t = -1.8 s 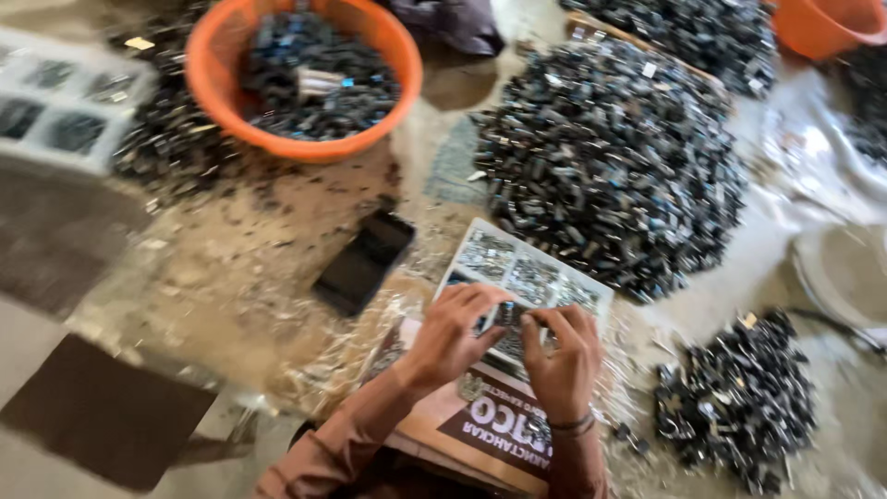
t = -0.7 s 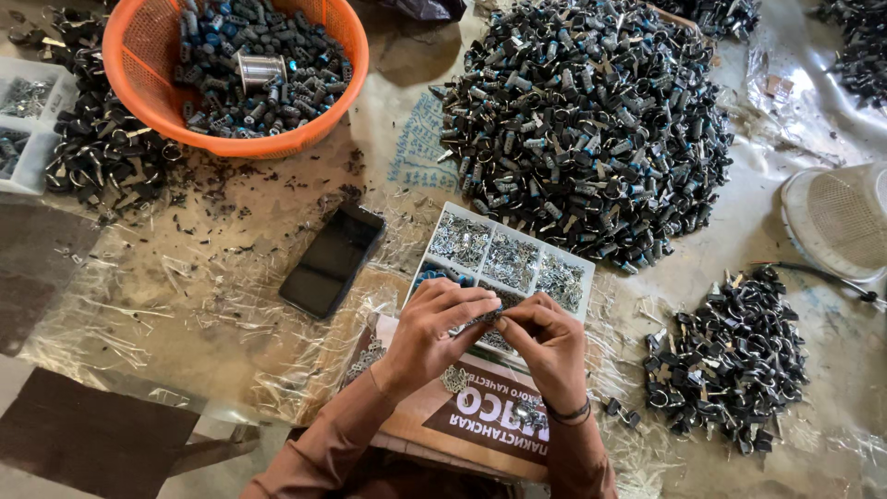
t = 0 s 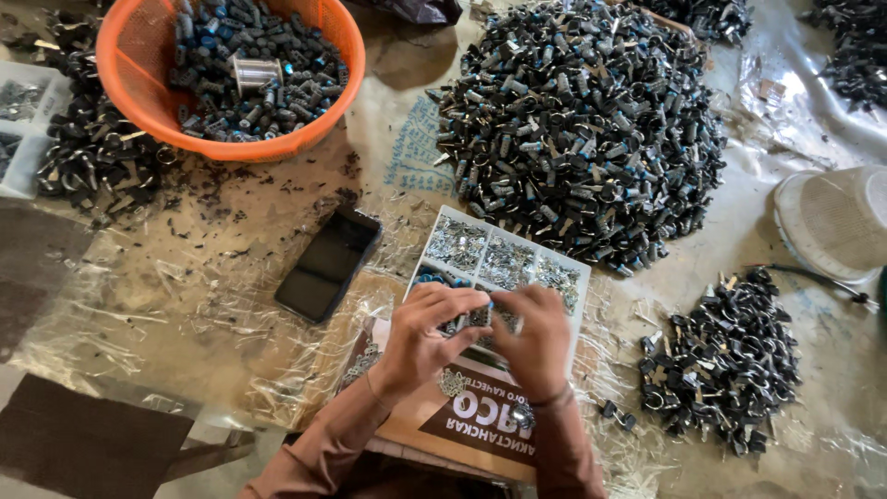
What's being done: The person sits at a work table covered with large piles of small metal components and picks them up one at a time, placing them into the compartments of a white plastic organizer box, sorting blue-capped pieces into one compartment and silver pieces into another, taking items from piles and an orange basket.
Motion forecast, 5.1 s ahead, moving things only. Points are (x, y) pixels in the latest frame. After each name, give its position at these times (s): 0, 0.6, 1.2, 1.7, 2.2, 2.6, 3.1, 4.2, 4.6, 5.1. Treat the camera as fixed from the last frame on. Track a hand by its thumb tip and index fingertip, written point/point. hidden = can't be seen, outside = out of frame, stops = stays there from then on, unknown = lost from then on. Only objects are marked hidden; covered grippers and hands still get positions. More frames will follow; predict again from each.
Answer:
right hand: (492, 314)/(497, 301) (502, 318)/(500, 321) (498, 317)/(495, 319) (494, 316)/(498, 315) (509, 312)/(506, 314) (497, 325)/(496, 320) (496, 334)/(498, 326) (501, 318)/(505, 313) (491, 323)/(495, 318) (497, 324)/(496, 316)

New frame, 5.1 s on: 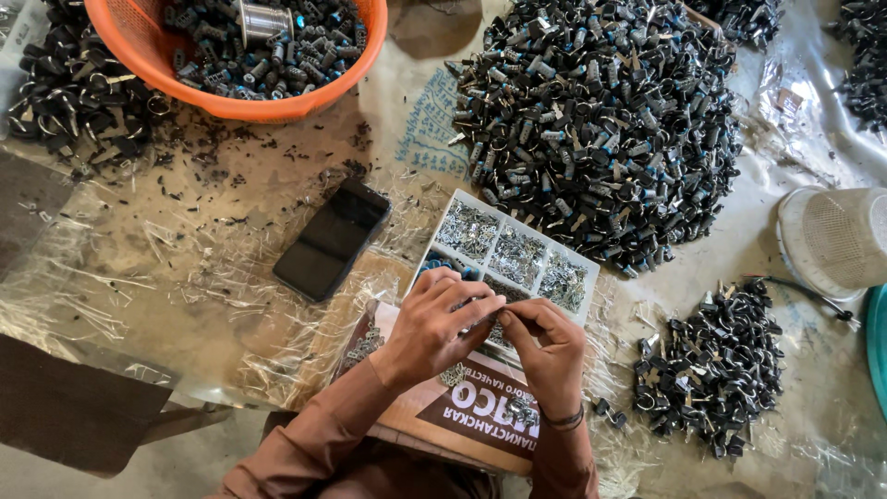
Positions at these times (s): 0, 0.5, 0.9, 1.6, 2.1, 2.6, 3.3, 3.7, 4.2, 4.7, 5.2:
blue-capped metal lock cylinder: (489, 316) (487, 316) (487, 314) (486, 317) (485, 319) (487, 319) (486, 317) (487, 316) (490, 317) (495, 344) (465, 333)
left hand: (491, 320)/(499, 297) (494, 324)/(498, 296) (491, 326)/(496, 293) (493, 326)/(497, 295) (495, 330)/(496, 297) (495, 332)/(494, 299) (493, 328)/(494, 296) (490, 328)/(495, 295) (491, 326)/(497, 298) (496, 363)/(500, 331) (471, 361)/(464, 318)
right hand: (505, 318)/(505, 310) (509, 301)/(515, 295) (519, 307)/(521, 297) (505, 312)/(503, 307) (505, 316)/(500, 310) (510, 314)/(504, 314) (502, 302)/(509, 292) (505, 318)/(507, 310) (504, 321)/(507, 313) (499, 356)/(508, 339) (503, 460)/(520, 449)

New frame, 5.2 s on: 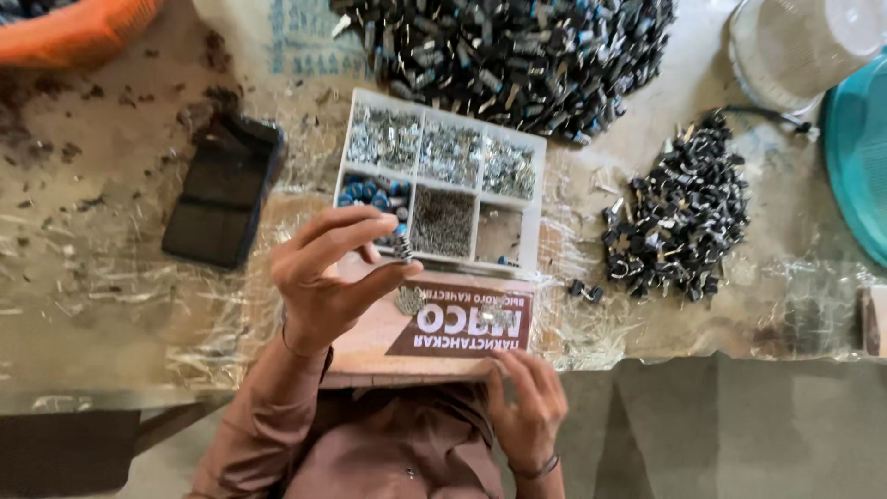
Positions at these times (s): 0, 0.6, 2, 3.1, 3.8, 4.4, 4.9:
blue-capped metal lock cylinder: (402, 243) (425, 373) (437, 394) (255, 392) (367, 389) (396, 417) (399, 416)
left hand: (419, 271)/(394, 226) (430, 396)/(419, 353) (439, 416)/(432, 374) (275, 408)/(239, 376) (370, 413)/(360, 371) (396, 437)/(384, 398) (400, 434)/(395, 401)
right hand: (490, 359)/(503, 344) (466, 387)/(508, 341) (449, 389)/(459, 381) (325, 373)/(337, 305) (412, 354)/(413, 345) (417, 417)/(418, 405) (431, 423)/(428, 396)

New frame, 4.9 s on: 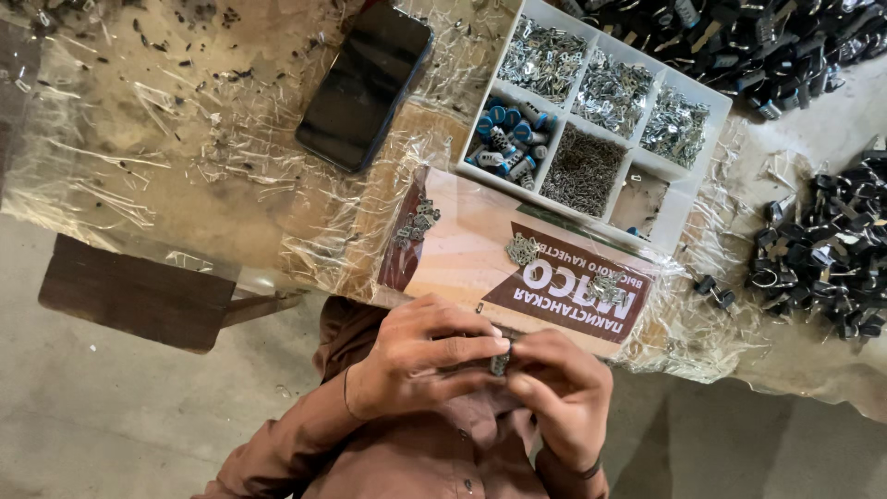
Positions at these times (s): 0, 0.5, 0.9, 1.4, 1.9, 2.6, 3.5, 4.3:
blue-capped metal lock cylinder: (499, 360) (452, 330) (501, 358) (527, 360) (527, 362) (498, 338) (532, 353) (537, 354)
left hand: (493, 379)/(501, 345) (455, 351)/(446, 310) (497, 382)/(501, 339) (515, 377)/(528, 339) (513, 378)/(530, 344) (495, 359)/(498, 316) (519, 374)/(533, 334) (522, 378)/(539, 333)
right hand: (517, 377)/(520, 349) (477, 336)/(486, 312) (523, 371)/(529, 363) (536, 380)/(555, 373) (528, 370)/(543, 364) (513, 336)/(538, 304) (547, 353)/(571, 354) (576, 343)/(575, 325)

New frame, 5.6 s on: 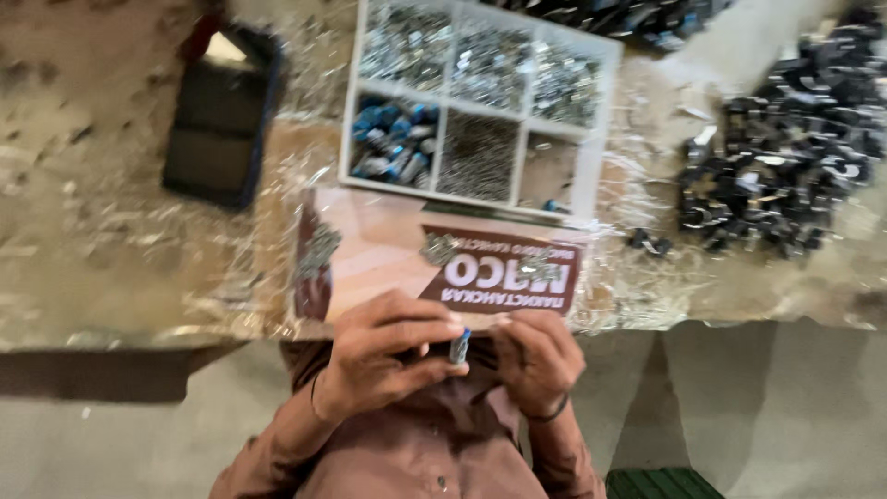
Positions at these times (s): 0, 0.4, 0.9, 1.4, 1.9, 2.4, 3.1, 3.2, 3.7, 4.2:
blue-capped metal lock cylinder: (459, 348) (442, 337) (444, 370) (444, 407) (488, 392) (492, 364) (493, 368) (490, 367) (491, 370) (493, 374)
left hand: (457, 371)/(453, 328) (444, 358)/(437, 317) (447, 391)/(441, 352) (449, 425)/(443, 391) (477, 409)/(484, 372) (484, 384)/(485, 343) (485, 390)/(489, 352) stops
right hand: (496, 327)/(509, 324) (475, 366)/(470, 348) (458, 347)/(454, 324) (432, 333)/(427, 306) (479, 403)/(478, 393) (497, 389)/(496, 374) (517, 379)/(522, 377) (523, 367)/(529, 366) (520, 370)/(525, 364) (510, 366)/(539, 378)

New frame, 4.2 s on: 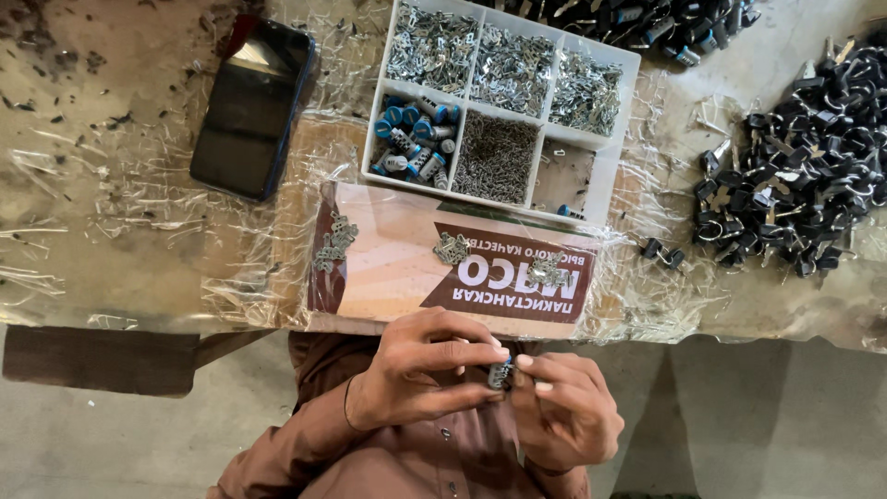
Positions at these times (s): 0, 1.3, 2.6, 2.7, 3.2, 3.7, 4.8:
blue-capped metal lock cylinder: (500, 373) (499, 372) (497, 364) (493, 364) (492, 366) (494, 373) (456, 348)
left hand: (491, 394)/(501, 355) (490, 396)/(502, 354) (490, 393)/(494, 345) (486, 389)/(490, 343) (483, 387)/(488, 348) (483, 391)/(495, 356) (452, 376)/(451, 328)
right hand: (517, 368)/(546, 380) (539, 325)/(575, 295) (538, 372)/(544, 363) (534, 371)/(540, 364) (509, 382)/(522, 384) (503, 391)/(511, 379) (488, 355)/(501, 350)

